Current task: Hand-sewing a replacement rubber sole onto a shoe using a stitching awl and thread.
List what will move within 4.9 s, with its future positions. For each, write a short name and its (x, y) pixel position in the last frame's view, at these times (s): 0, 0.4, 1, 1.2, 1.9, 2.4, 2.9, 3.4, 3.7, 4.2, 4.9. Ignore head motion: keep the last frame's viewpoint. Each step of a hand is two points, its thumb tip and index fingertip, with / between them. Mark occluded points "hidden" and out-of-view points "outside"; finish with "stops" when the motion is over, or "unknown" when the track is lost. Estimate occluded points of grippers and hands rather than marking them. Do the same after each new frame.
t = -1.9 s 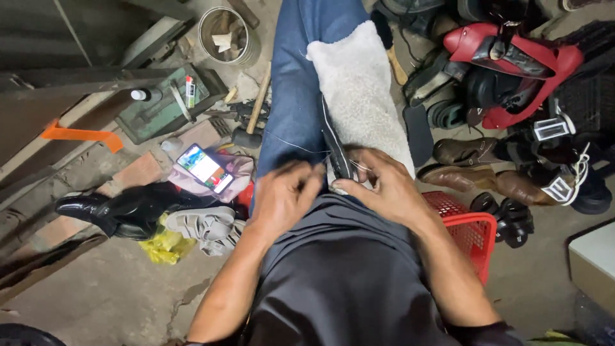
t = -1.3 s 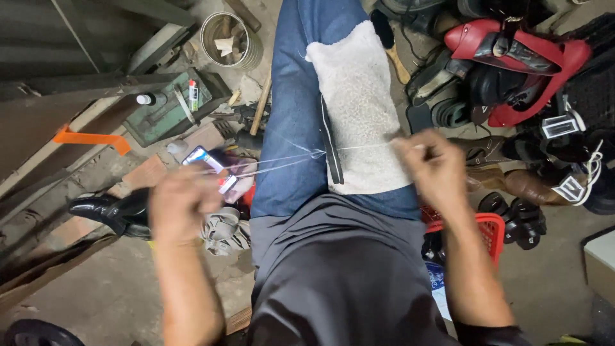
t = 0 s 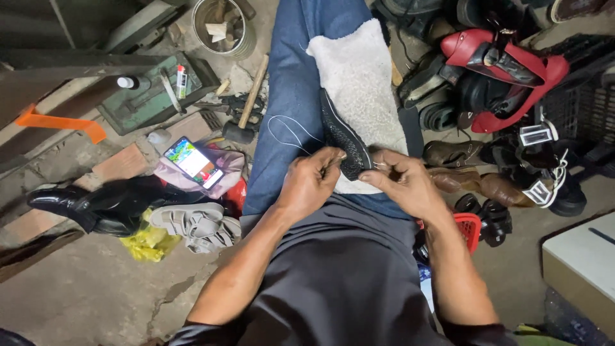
black rubber sole: (342, 137) (355, 133) (358, 133) (358, 133) (351, 136) (330, 140) (330, 140) (330, 140) (330, 140) (329, 137) (344, 139)
stitching awl: (332, 161) (340, 149) (359, 151) (359, 152) (354, 157) (325, 152) (324, 155) (278, 160) (287, 166) (306, 161) (331, 158)
left hand: (338, 161)/(344, 154) (334, 161)/(342, 149) (346, 172)/(358, 159) (347, 173)/(359, 159) (340, 165)/(360, 157) (311, 164)/(330, 158) (328, 161)/(331, 156) (294, 176)/(263, 176) (306, 172)/(283, 175) (316, 162)/(317, 156) (339, 157)/(334, 152)
right hand: (364, 175)/(369, 173) (381, 159)/(390, 168) (381, 155)/(388, 167) (381, 157)/(388, 168) (365, 161)/(380, 173) (395, 137)/(399, 130) (367, 156)/(357, 153) (363, 158)/(358, 137) (363, 165)/(354, 169) (329, 184)/(348, 140) (360, 174)/(374, 178)

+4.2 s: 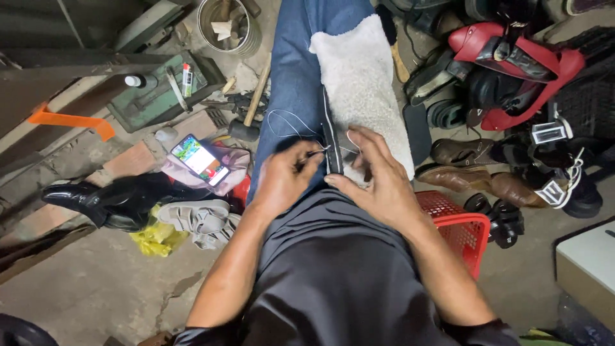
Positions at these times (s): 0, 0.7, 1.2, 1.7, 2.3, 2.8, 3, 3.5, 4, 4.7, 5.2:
black rubber sole: (331, 133) (346, 135) (339, 135) (339, 135) (339, 135) (356, 131) (360, 131) (359, 129) (359, 130) (354, 134) (338, 138)
stitching awl: (307, 157) (332, 154) (177, 165) (247, 162) (329, 159) (352, 153) (344, 147) (367, 150) (363, 152) (340, 156) (323, 159)
white thread: (293, 127) (294, 128) (288, 151) (308, 149) (286, 151) (289, 150) (298, 149) (298, 149) (298, 149) (328, 152) (349, 154)
left hand: (318, 159)/(319, 153) (340, 153)/(336, 148) (174, 162)/(172, 158) (292, 147)/(292, 133) (331, 168)/(341, 157) (343, 161)/(356, 149) (333, 163)/(337, 145) (354, 169)/(368, 155) (348, 171)/(367, 157) (333, 163)/(354, 160) (316, 166)/(326, 163)
right hand: (329, 180)/(349, 136) (361, 170)/(375, 174) (401, 148)/(409, 164) (358, 156)/(354, 144) (417, 143)/(411, 168) (381, 161)/(396, 176) (394, 158)/(404, 172) (390, 157)/(399, 168) (386, 158)/(396, 168) (378, 160)/(375, 159) (362, 172)/(356, 173)

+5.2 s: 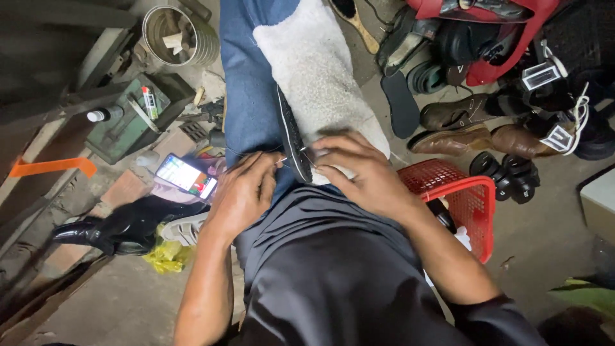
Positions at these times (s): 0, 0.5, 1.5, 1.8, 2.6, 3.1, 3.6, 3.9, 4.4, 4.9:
black rubber sole: (292, 136) (292, 136) (284, 138) (300, 134) (307, 128) stops
stitching awl: (283, 160) (279, 159) (252, 180) (285, 174) (290, 166) (251, 177) (289, 164) (295, 166) (63, 243) (284, 168)
white thread: (306, 149) (304, 152) (273, 159) (249, 157) (242, 157) (280, 158) (295, 156) (244, 158) (221, 170) (296, 157)
left hand: (276, 168)/(286, 163) (294, 169)/(286, 160) (273, 170)/(264, 167) (301, 170)/(305, 163) (305, 162)/(303, 164) (277, 169)/(273, 156) (296, 159)/(290, 170) (308, 156)/(309, 152) (2, 233)/(38, 234) (294, 168)/(291, 158)
right hand: (320, 166)/(315, 169) (313, 156)/(303, 141) (293, 191)/(292, 150) (312, 167)/(325, 159) (328, 156)/(340, 164) (329, 153)/(340, 166) (323, 156)/(338, 167) (325, 154)/(340, 167) (325, 163)/(339, 161) (366, 147)/(372, 146)

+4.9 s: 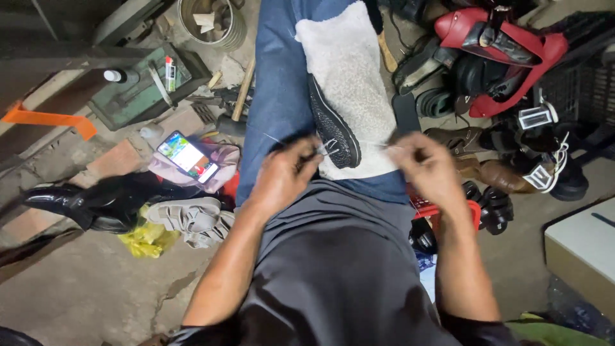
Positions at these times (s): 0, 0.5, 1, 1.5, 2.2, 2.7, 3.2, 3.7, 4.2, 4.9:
black rubber sole: (333, 124) (333, 124) (348, 119) (354, 114) (351, 116) (341, 122) (323, 127) stops
stitching awl: (309, 157) (331, 154) (360, 146) (371, 135) (368, 136) (350, 141) (333, 146) (315, 150) (313, 150) (273, 167)
white thread: (325, 148) (286, 141) (297, 134) (297, 134) (297, 134) (297, 134) (297, 134) (358, 160) (335, 148) (304, 141)
left hand: (320, 159)/(318, 149) (330, 158)/(341, 154) (352, 155)/(356, 153) (353, 157)/(371, 143) (350, 153)/(373, 141) (335, 153)/(349, 153) (315, 150)/(320, 153) (328, 152)/(323, 152) (323, 157)/(317, 150) (296, 162)/(283, 176)
right hand: (389, 150)/(393, 151) (402, 151)/(393, 137) (379, 155)/(388, 164) (386, 145)/(389, 151) (383, 147)/(392, 154) (352, 156)/(367, 156) (403, 140)/(407, 127) (381, 164)/(372, 171) (348, 152)/(341, 135) (385, 172)/(381, 187)

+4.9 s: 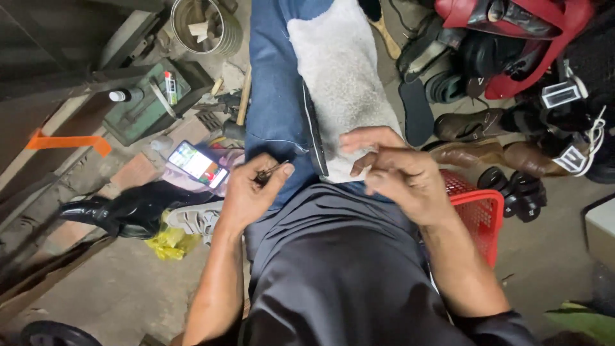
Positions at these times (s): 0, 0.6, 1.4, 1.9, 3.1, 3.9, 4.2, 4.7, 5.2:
black rubber sole: (313, 130) (324, 125) (318, 131) (327, 133) (317, 139) (317, 139) (317, 139) (335, 126) (342, 114)
stitching awl: (267, 173) (300, 159) (287, 172) (279, 180) (268, 171) (274, 167) (298, 156) (330, 147) (344, 148)
white thread: (293, 146) (267, 141) (397, 177) (409, 181) (367, 184) (318, 159) (351, 157) (281, 142) (291, 137)
left hand: (290, 167)/(278, 182) (316, 150)/(318, 146) (299, 158)/(303, 159) (297, 169)/(297, 185) (284, 161)/(292, 172) (294, 157)/(299, 157) (314, 150)/(319, 142) (327, 150)/(334, 142) (346, 150)/(352, 143)
right hand: (368, 177)/(367, 193) (335, 159)/(343, 154) (312, 174)/(329, 155) (318, 193)/(325, 165) (455, 132)/(478, 100) (324, 181)/(326, 175) (379, 154)/(373, 159) (354, 155)/(362, 159) (366, 146)/(370, 162)

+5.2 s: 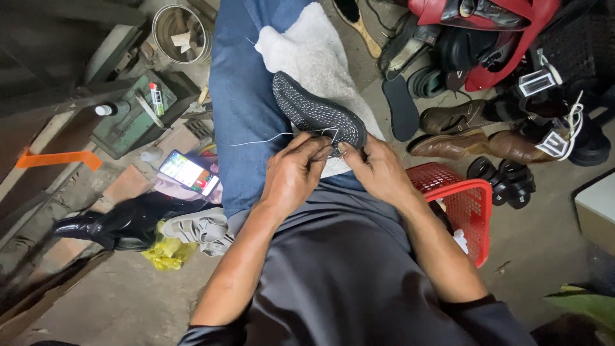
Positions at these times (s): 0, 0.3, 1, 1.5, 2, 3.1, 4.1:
black rubber sole: (318, 113) (316, 107) (317, 106) (315, 114) (307, 123) (308, 125) (311, 129)
stitching awl: (325, 146) (321, 133) (312, 141) (307, 146) (276, 170) (275, 167) (301, 163)
white thread: (274, 138) (270, 130) (274, 126) (257, 137) (303, 154) (263, 140) (254, 143)
left hand: (327, 148)/(332, 141) (323, 135)/(327, 126) (324, 126)/(328, 121) (313, 138)/(315, 137) (296, 168)/(295, 162) (296, 162)/(299, 161) (297, 152)/(292, 103)
right hand: (346, 143)/(352, 158) (343, 139)/(351, 154) (339, 141)/(348, 154) (331, 147)/(346, 158) (319, 153)/(338, 167) (376, 153)/(366, 177) (315, 166)/(323, 157)

